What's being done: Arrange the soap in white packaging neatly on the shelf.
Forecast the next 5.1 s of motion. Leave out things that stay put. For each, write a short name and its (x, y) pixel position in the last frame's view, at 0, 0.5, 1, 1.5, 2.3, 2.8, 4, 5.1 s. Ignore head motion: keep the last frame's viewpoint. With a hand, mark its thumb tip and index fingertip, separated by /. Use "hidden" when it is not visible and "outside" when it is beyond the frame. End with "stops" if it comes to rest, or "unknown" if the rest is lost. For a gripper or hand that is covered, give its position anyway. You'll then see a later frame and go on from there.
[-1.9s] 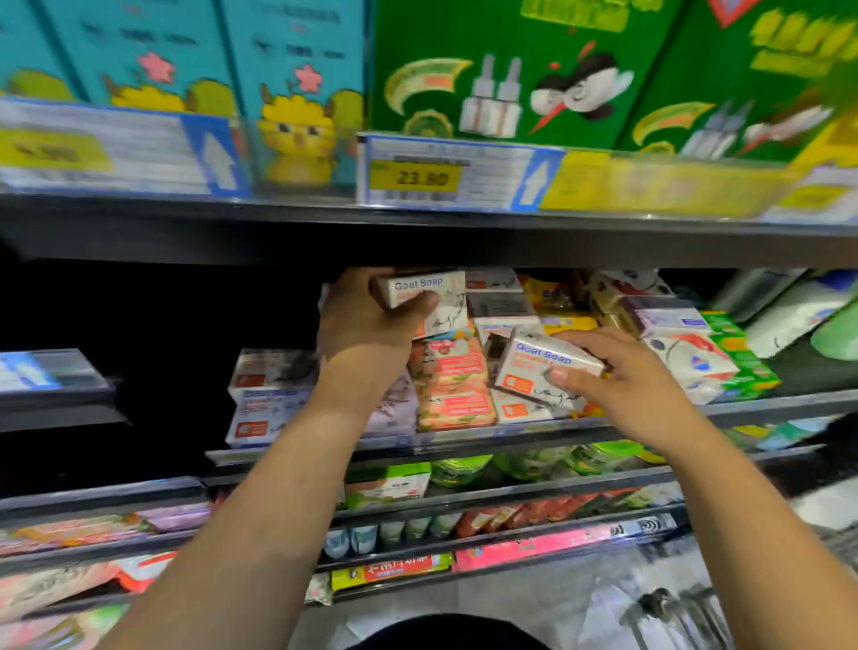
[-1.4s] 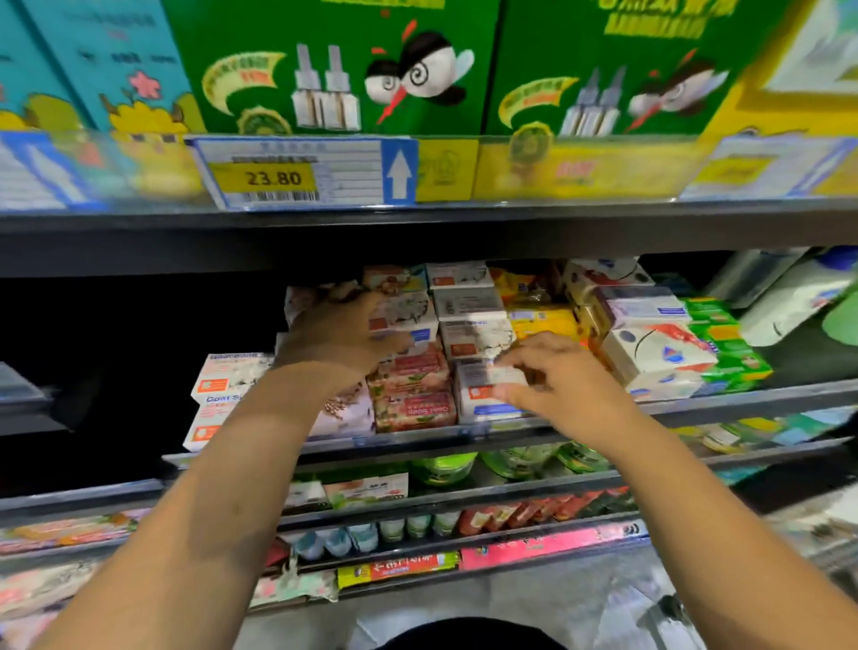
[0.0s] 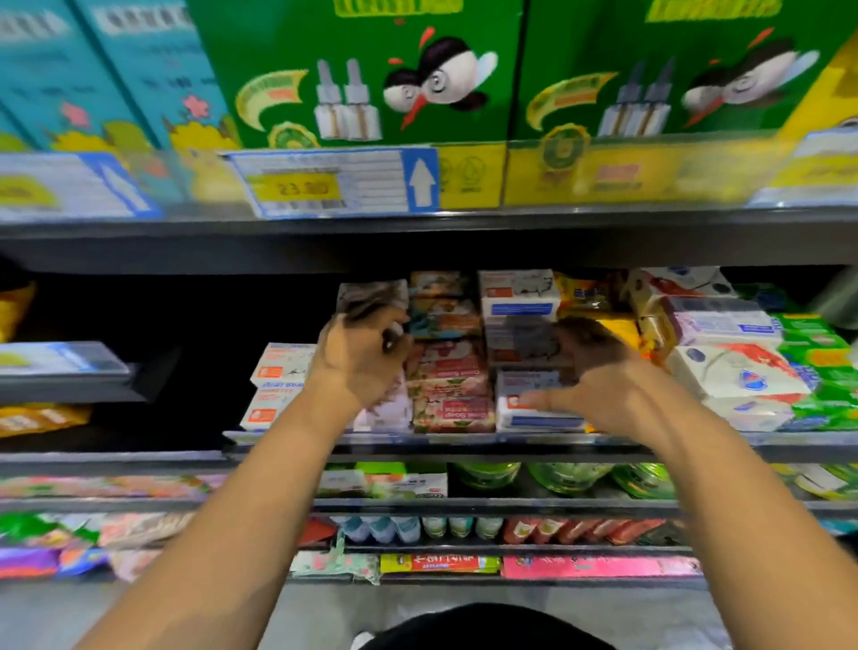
white Goat Soap box: (286, 363) (295, 363) (295, 361) (293, 354) (269, 334) (333, 377) (455, 323) (533, 337)
white Goat Soap box: (272, 406) (272, 406) (272, 406) (272, 406) (272, 406) (262, 411) (225, 347) (640, 383)
left hand: (412, 330)/(408, 320) (295, 361)/(259, 362) (302, 376)/(280, 368) (310, 375)/(287, 344) (253, 340)/(235, 321) (296, 425)/(296, 367) (244, 368)/(243, 363) (534, 328)/(517, 300)
right hand: (525, 391)/(522, 328) (435, 316)/(470, 314) (337, 390)/(342, 329) (338, 389)/(340, 326) (284, 372)/(270, 289) (362, 397)/(337, 349) (461, 355)/(463, 314) (630, 424)/(631, 374)

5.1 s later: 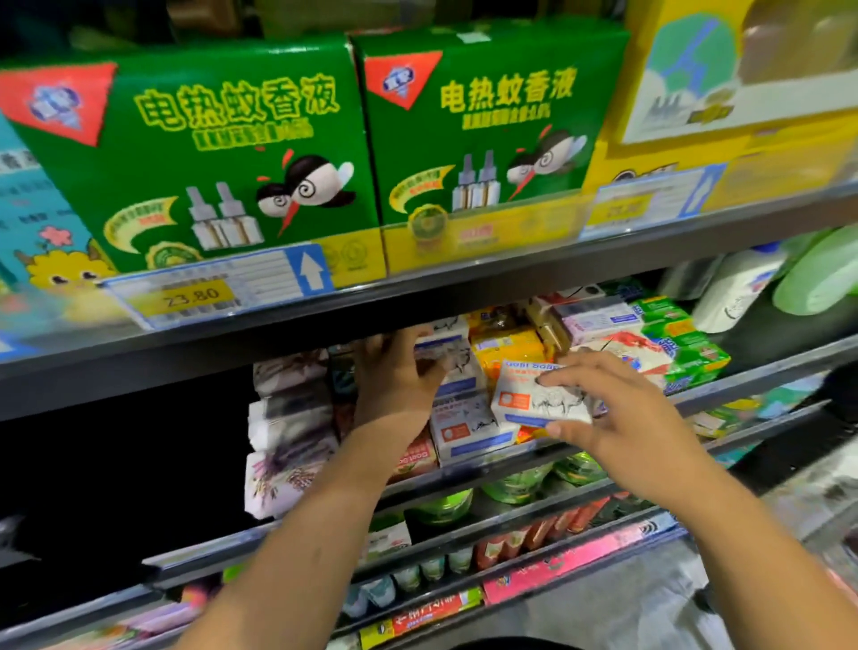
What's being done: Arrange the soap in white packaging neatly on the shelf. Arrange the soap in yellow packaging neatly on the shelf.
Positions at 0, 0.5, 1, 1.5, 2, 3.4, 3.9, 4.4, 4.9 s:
white Goat Soap box: (540, 395) (518, 427) (477, 403) (471, 409) (459, 404) stops
yellow sulfur soap packet: (532, 379) (532, 379) (532, 379) (532, 379) (532, 379) (626, 396) (639, 392) (632, 395) (605, 413)
left hand: (449, 362)/(429, 338) (451, 374)/(456, 356) (486, 392)/(456, 365) (486, 399)/(448, 362) (511, 395)/(459, 406) (600, 412)/(591, 324) (644, 382)/(622, 364) (640, 419)/(650, 364) (593, 378)/(595, 387)
right hand: (548, 428)/(537, 385) (526, 460)/(510, 424) (523, 396)/(527, 398) (599, 367)/(583, 350) (567, 401)/(563, 406) (641, 398)/(639, 355) (707, 389)/(667, 366) (685, 373)/(657, 367) (668, 464)/(628, 389)

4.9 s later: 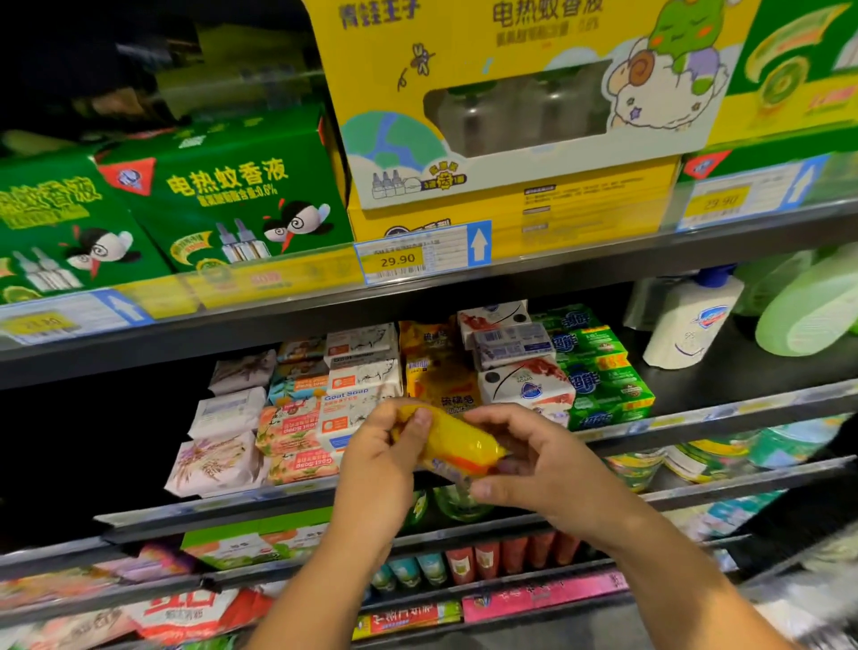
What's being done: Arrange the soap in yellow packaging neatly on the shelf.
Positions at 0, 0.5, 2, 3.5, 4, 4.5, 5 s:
yellow sulfur soap packet: (450, 440) (460, 421) (466, 443) (157, 468) (155, 478) (149, 490) (149, 490)
left hand: (428, 405)/(436, 414) (434, 471)/(433, 388) (479, 486)/(455, 440) (166, 489)/(166, 450) (148, 479)/(159, 460) (129, 471)/(149, 460) (268, 443)/(285, 433)
right hand: (467, 494)/(461, 419) (502, 412)/(484, 376) (481, 455)/(484, 394) (308, 417)/(324, 376) (326, 414)/(346, 380) (321, 417)/(338, 380) (432, 404)/(426, 354)

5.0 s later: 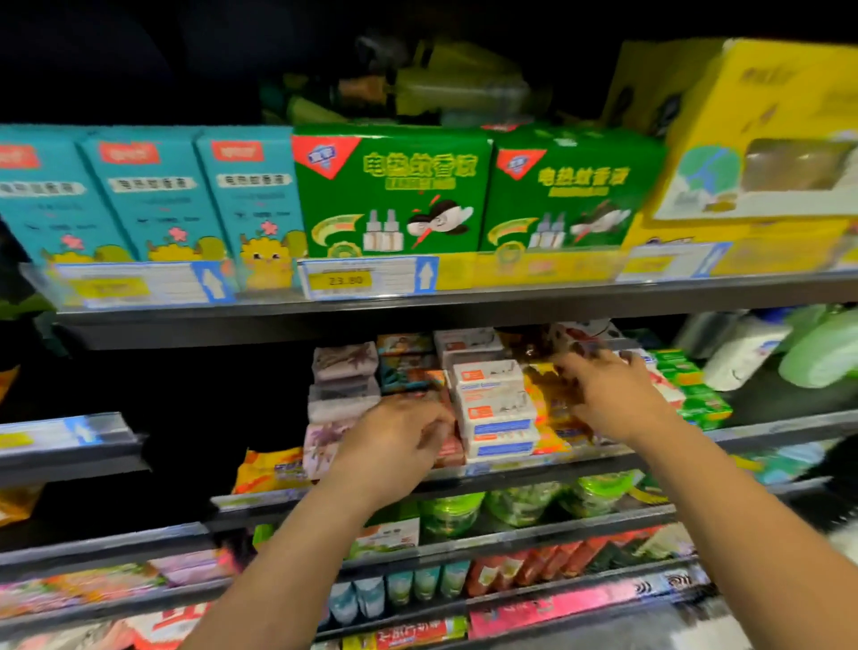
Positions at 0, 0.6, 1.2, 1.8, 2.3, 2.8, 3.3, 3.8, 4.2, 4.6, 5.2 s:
yellow sulfur soap packet: (550, 382) (550, 382) (566, 383) (654, 452) (675, 428) (685, 401) (651, 415) (631, 436) (663, 435) (681, 442) (663, 427)
left hand: (442, 424)/(449, 417) (538, 417)/(515, 365) (527, 397)/(520, 365) (609, 459)/(627, 412) (658, 423)/(623, 364) (661, 409)/(644, 387) (630, 454)/(607, 380) (622, 449)/(585, 443) (687, 444)/(650, 396) (688, 451)/(645, 406) (636, 455)/(599, 432)
right hand: (564, 402)/(553, 356) (571, 401)/(545, 393) (577, 394)/(563, 368) (684, 452)/(631, 416) (701, 423)/(696, 398) (733, 441)/(698, 395) (666, 405)/(660, 396) (650, 444)/(626, 418) (640, 484)/(626, 428) (660, 474)/(646, 422) (671, 428)/(659, 382)

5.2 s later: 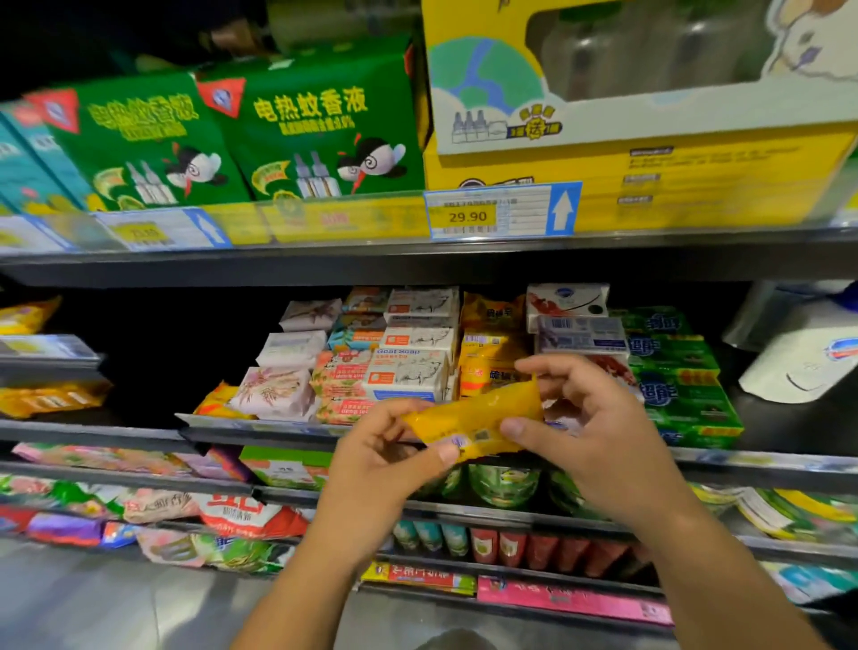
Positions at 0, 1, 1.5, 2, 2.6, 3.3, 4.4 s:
yellow sulfur soap packet: (476, 421) (284, 371) (225, 370) (233, 349) (244, 378) (224, 374) (224, 374)
yellow sulfur soap packet: (492, 312) (492, 312) (492, 312) (492, 312) (492, 312) (492, 312) (494, 331)
left hand: (464, 449)/(439, 415) (282, 407)/(271, 383) (219, 384)/(224, 357) (221, 357)/(233, 341) (238, 374)/(257, 355) (417, 343)/(420, 322) (446, 350)/(441, 307)
right hand: (503, 425)/(513, 369) (322, 354)/(313, 346) (310, 353)/(331, 331) (356, 359)/(391, 337) (350, 353)/(389, 339) (486, 343)/(491, 316) (497, 339)/(508, 352)

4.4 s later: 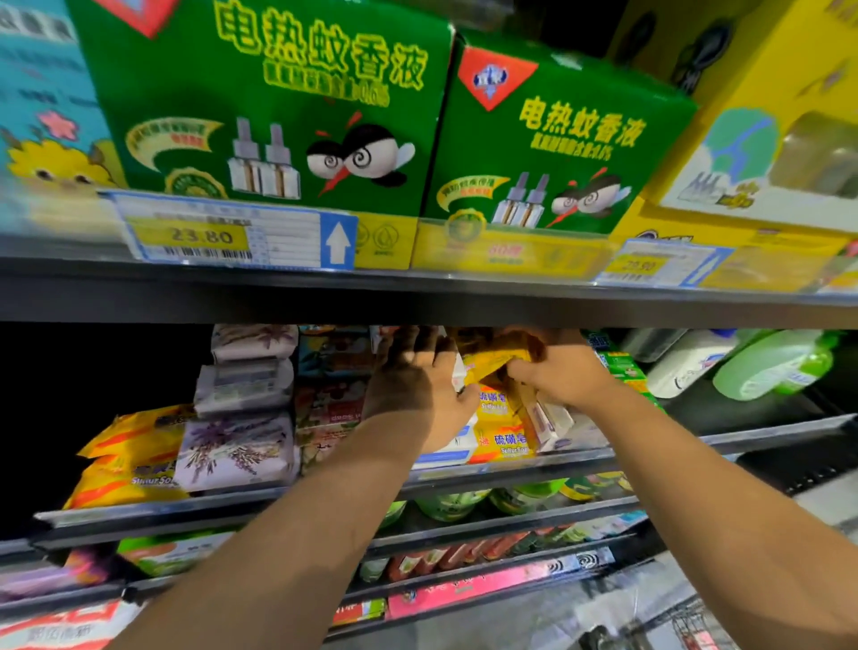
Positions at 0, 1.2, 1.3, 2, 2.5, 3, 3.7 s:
yellow sulfur soap packet: (493, 354) (456, 480) (432, 459) (389, 429) (420, 428) (357, 413) (371, 436)
left hand: (477, 380)/(449, 332) (433, 478)/(446, 436) (421, 463)/(421, 436) (346, 433)/(356, 421) (376, 487)/(388, 395) (334, 432)/(332, 390) (350, 444)/(311, 398)
right hand: (511, 364)/(530, 378) (482, 439)/(452, 440) (467, 447)/(450, 425) (401, 475)/(412, 462) (462, 419)/(443, 398) (376, 440)/(376, 391) (380, 462)/(401, 403)

